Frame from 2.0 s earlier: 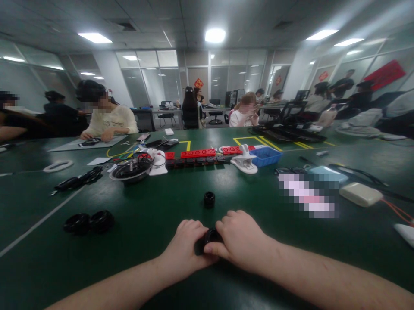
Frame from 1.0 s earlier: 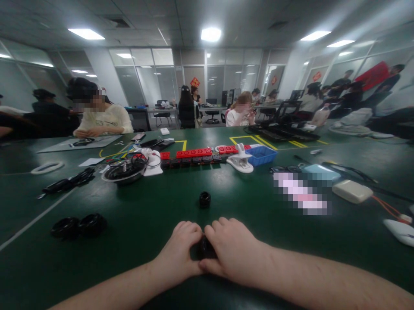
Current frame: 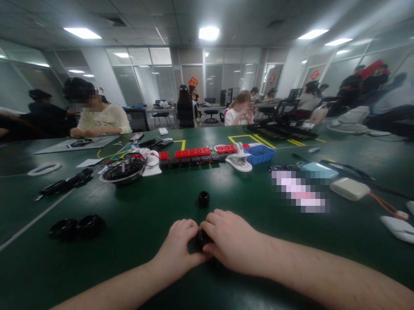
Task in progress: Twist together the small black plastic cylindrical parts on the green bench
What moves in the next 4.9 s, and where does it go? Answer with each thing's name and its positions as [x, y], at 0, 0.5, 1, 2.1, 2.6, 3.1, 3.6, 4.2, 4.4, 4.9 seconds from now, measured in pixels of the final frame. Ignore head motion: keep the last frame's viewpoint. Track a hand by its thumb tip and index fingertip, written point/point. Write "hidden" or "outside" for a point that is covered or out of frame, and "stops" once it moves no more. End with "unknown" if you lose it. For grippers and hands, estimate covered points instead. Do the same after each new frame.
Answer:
black plastic cylindrical connector: [200, 240] [200, 240] [197, 244] [202, 237] [201, 236] [202, 237] [202, 242] [203, 247] [203, 250] [202, 246]
left hand: [209, 251]/[200, 244] [208, 251]/[199, 244] [203, 251]/[202, 244] [206, 248]/[200, 244] [207, 249]/[198, 244] [211, 251]/[200, 242] [210, 257]/[202, 247] [211, 262]/[202, 250] [213, 267]/[204, 251] [211, 260]/[208, 243]
right hand: [205, 248]/[207, 238] [205, 248]/[207, 236] [203, 254]/[200, 241] [198, 249]/[217, 248] [196, 258]/[216, 242] [196, 260]/[218, 237] [195, 266]/[215, 236] [195, 276]/[213, 239] [194, 279]/[210, 241] [196, 267]/[203, 237]

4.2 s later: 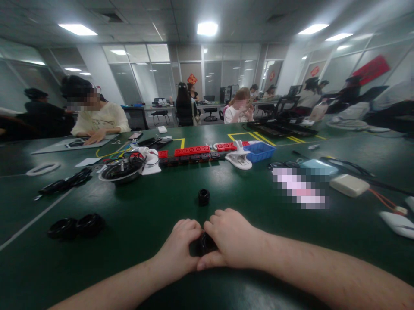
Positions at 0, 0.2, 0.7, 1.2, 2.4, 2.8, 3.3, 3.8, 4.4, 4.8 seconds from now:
black plastic cylindrical connector: [203, 245] [203, 247] [202, 244] [201, 245] [199, 243] [195, 245] [200, 239] [202, 235] [203, 238] [203, 242]
left hand: [212, 259]/[203, 248] [213, 264]/[204, 249] [211, 257]/[208, 241] [211, 256]/[206, 244] [205, 250]/[204, 245] [202, 251]/[203, 246] [202, 248]/[201, 245] [209, 250]/[200, 247] [210, 251]/[202, 246] [210, 253]/[204, 244]
right hand: [195, 273]/[213, 237] [195, 276]/[210, 238] [196, 264]/[204, 235] [202, 259]/[207, 238] [206, 250]/[204, 239] [202, 259]/[209, 256] [201, 262]/[217, 262] [199, 248]/[220, 243] [198, 258]/[215, 231] [195, 267]/[211, 234]

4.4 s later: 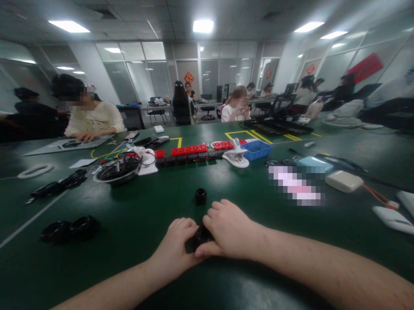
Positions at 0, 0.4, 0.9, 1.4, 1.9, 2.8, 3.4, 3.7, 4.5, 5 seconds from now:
right hand: [194, 258]/[212, 230] [192, 267]/[208, 233] [192, 267]/[205, 234] [198, 249]/[206, 236] [197, 248]/[205, 236] [200, 250]/[208, 236] [215, 256]/[203, 265] [211, 258]/[220, 259] [191, 263]/[210, 232] [191, 276]/[206, 237]

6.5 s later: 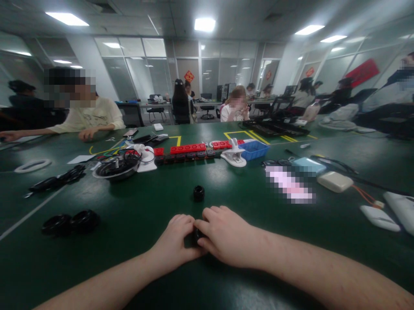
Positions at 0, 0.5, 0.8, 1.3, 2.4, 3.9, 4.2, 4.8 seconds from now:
right hand: [198, 242]/[198, 228] [203, 244]/[198, 233] [200, 252]/[199, 245] [195, 279]/[201, 262] [189, 251]/[210, 227] [196, 239]/[196, 225] [199, 240]/[199, 227] [199, 240]/[201, 230]

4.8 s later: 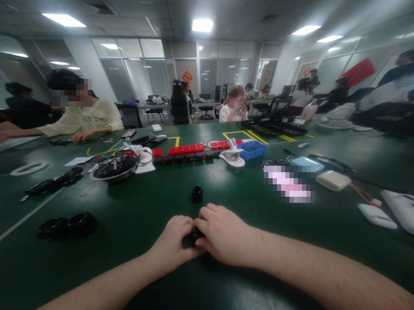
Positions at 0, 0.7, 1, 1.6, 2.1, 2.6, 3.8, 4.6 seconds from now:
left hand: [203, 247]/[198, 240] [203, 248]/[200, 240] [203, 248]/[199, 241] [201, 248]/[197, 241] [201, 247]/[198, 240] [201, 243]/[196, 241] [202, 246]/[196, 240] [203, 251]/[201, 231]
right hand: [197, 242]/[199, 231] [199, 243]/[197, 233] [199, 243]/[196, 232] [199, 243]/[197, 232] [192, 251]/[192, 246] [192, 237]/[201, 239] [187, 251]/[195, 227] [194, 247]/[195, 232]

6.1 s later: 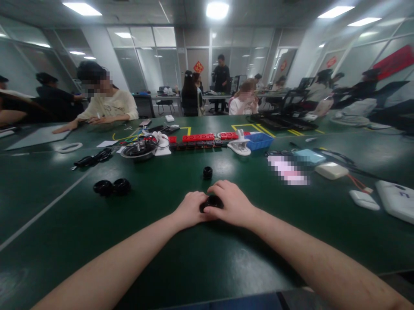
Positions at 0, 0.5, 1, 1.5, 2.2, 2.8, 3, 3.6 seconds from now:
right hand: [206, 209]/[209, 195] [213, 208]/[206, 203] [216, 212]/[213, 214] [211, 203]/[221, 200] [202, 215]/[212, 198] [205, 211]/[203, 196] [209, 210]/[202, 196] [214, 207]/[209, 201]

